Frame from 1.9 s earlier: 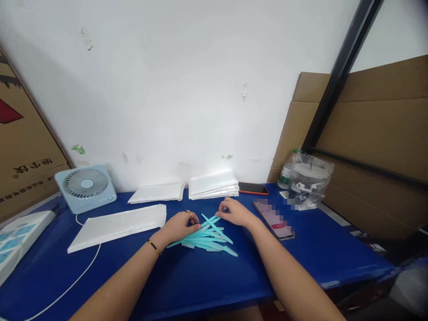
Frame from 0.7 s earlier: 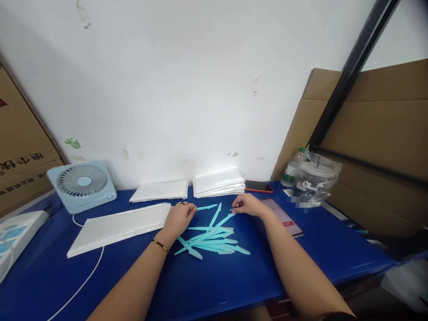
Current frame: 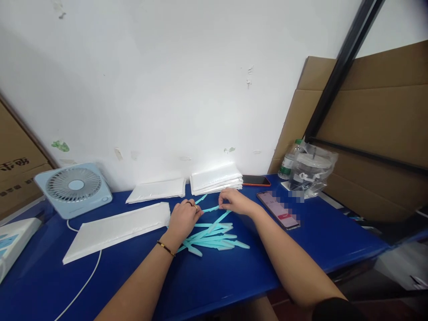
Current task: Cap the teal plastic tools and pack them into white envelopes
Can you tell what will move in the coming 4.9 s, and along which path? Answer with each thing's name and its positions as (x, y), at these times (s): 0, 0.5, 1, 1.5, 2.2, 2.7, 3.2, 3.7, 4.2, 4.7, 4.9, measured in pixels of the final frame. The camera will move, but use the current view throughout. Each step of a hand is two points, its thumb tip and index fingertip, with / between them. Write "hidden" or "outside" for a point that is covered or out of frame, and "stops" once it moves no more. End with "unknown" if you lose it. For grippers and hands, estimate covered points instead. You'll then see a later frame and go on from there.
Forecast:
teal plastic tool: (217, 223) (217, 222) (213, 212) (206, 211) hidden hidden hidden hidden hidden hidden hidden
teal plastic tool: (205, 226) (205, 226) (206, 222) (208, 219) (208, 207) (209, 207) hidden hidden hidden hidden hidden
teal plastic tool: (191, 243) (191, 243) (191, 243) (191, 243) (191, 243) (206, 222) (198, 215) hidden hidden hidden hidden
teal plastic tool: (190, 247) (190, 247) (190, 247) (190, 247) (190, 247) (189, 237) (188, 229) (209, 211) (205, 208) hidden hidden
teal plastic tool: hidden hidden (213, 229) (213, 229) (213, 229) (213, 229) (213, 229) (213, 229) (213, 229) (209, 215) (207, 208)
left hand: (202, 210)/(199, 214) (199, 210)/(202, 208) (207, 212)/(207, 215) (201, 221)/(197, 222) (202, 214)/(198, 213) (206, 220)/(202, 224) (189, 228)/(188, 224) (207, 215)/(206, 216) (201, 212)/(202, 206) (207, 216)/(206, 218) (200, 210)/(200, 211)
right hand: (221, 207)/(222, 206) (232, 215)/(231, 211) (227, 209)/(227, 207) (219, 217)/(218, 213) (226, 210)/(225, 206) (221, 218)/(222, 215) (226, 208)/(226, 208) (214, 214)/(214, 216) (228, 215)/(228, 212) (221, 214)/(220, 213) (228, 209)/(228, 206)

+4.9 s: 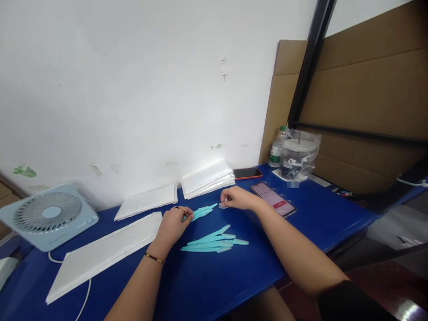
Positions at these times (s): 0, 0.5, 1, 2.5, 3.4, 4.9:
teal plastic tool: (210, 236) (202, 225) (200, 226) (200, 226) (200, 226) hidden
teal plastic tool: (214, 239) (214, 239) (214, 239) (199, 215) hidden hidden
teal plastic tool: (225, 242) (225, 242) (225, 242) (196, 219) hidden hidden
teal plastic tool: (209, 245) (209, 245) (209, 245) (209, 245) (204, 220) hidden
teal plastic tool: (207, 250) (207, 250) (207, 250) (207, 250) (207, 250) (191, 211)
left hand: (194, 216)/(194, 216) (205, 226)/(204, 228) (207, 240)/(205, 238) (193, 225)/(191, 221) (199, 222)/(198, 224) (192, 211)/(194, 213)
right hand: (222, 209)/(222, 205) (220, 226)/(220, 222) (226, 214)/(225, 214) (231, 207)/(231, 208) (222, 220)/(222, 220) (211, 199)/(213, 200)

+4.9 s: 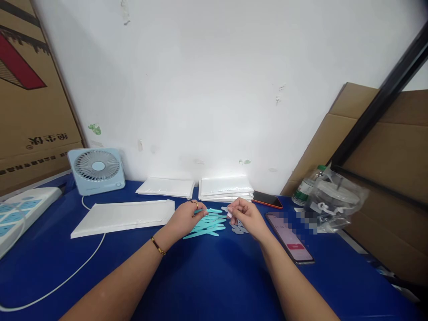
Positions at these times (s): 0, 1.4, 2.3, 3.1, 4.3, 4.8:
left hand: (207, 211)/(207, 214) (228, 259)/(228, 232) (202, 216)/(207, 217) (208, 219)/(210, 215) (207, 217)/(205, 220) (207, 227)/(205, 228)
right hand: (230, 208)/(230, 210) (228, 211)/(226, 211) (233, 219)/(230, 219) (229, 218)/(226, 219) (230, 223)/(230, 222) (247, 230)/(246, 228)

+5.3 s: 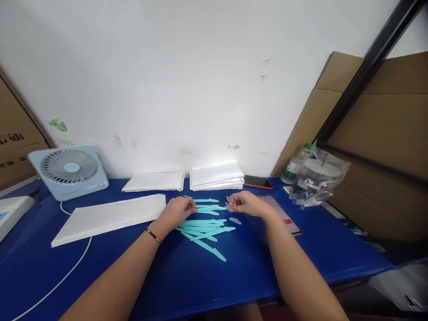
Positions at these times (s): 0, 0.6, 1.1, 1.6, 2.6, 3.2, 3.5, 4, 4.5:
teal plastic tool: hidden hidden hidden (209, 220) (206, 201) (205, 204) hidden hidden hidden
teal plastic tool: hidden hidden hidden hidden hidden (209, 219) (208, 218) (208, 210) (207, 202)
clear plastic cap: (235, 220) (235, 220) (235, 220) (234, 218) (219, 198) hidden hidden hidden hidden
left hand: (196, 209)/(194, 211) (191, 205)/(189, 207) (192, 205)/(190, 207) (200, 221)/(198, 219) (199, 205)/(196, 207) (198, 217)/(197, 218) (197, 216)/(197, 218) (197, 207)/(194, 213) (196, 202)/(194, 208)
right hand: (231, 211)/(231, 210) (231, 199)/(230, 196) (224, 202)/(226, 194) (235, 222)/(234, 218) (220, 197)/(220, 198) (232, 201)/(232, 200) (228, 204)/(230, 204) (231, 199)/(230, 196) (228, 195)/(229, 191)

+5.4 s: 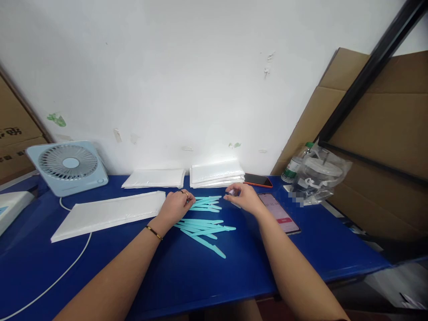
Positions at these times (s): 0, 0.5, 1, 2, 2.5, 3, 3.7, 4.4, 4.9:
teal plastic tool: (205, 222) (207, 221) (203, 197) (205, 203) (205, 200) (201, 194) hidden hidden hidden
teal plastic tool: (218, 228) (218, 228) (218, 228) (218, 228) (218, 228) (218, 228) (208, 200) (206, 199) (207, 195)
left hand: (195, 201)/(194, 204) (201, 218)/(200, 221) (197, 201)/(196, 206) (202, 206)/(193, 215) (200, 205)/(192, 214) (208, 219)/(206, 213) (202, 206)/(201, 210) (199, 203)/(197, 205) (199, 201)/(197, 204)
right hand: (226, 199)/(227, 194) (233, 203)/(231, 203) (230, 195)/(227, 194) (218, 199)/(211, 197) (221, 199)/(213, 198) (241, 194)/(237, 195) (242, 200)/(240, 198) (239, 200)/(240, 200) (233, 192)/(231, 188)

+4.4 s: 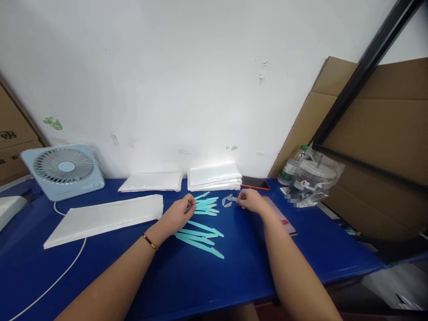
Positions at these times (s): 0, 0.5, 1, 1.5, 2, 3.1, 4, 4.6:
teal plastic tool: (206, 228) (206, 228) (206, 228) (207, 229) (204, 202) (200, 204) hidden hidden
teal plastic tool: (199, 234) (199, 234) (199, 234) (199, 234) (199, 234) (201, 233) (203, 200) (198, 214)
left hand: (196, 206)/(195, 208) (197, 204)/(194, 207) (197, 206)/(197, 209) (199, 225)/(200, 223) (194, 204)/(192, 207) (198, 231)/(194, 233) (196, 201)/(194, 210) (199, 225)/(198, 221)
right hand: (237, 202)/(238, 202) (230, 195)/(228, 191) (221, 201)/(219, 198) (235, 201)/(234, 200) (225, 197)/(224, 197) (231, 206)/(229, 206) (223, 195)/(223, 196) (225, 199)/(227, 200)

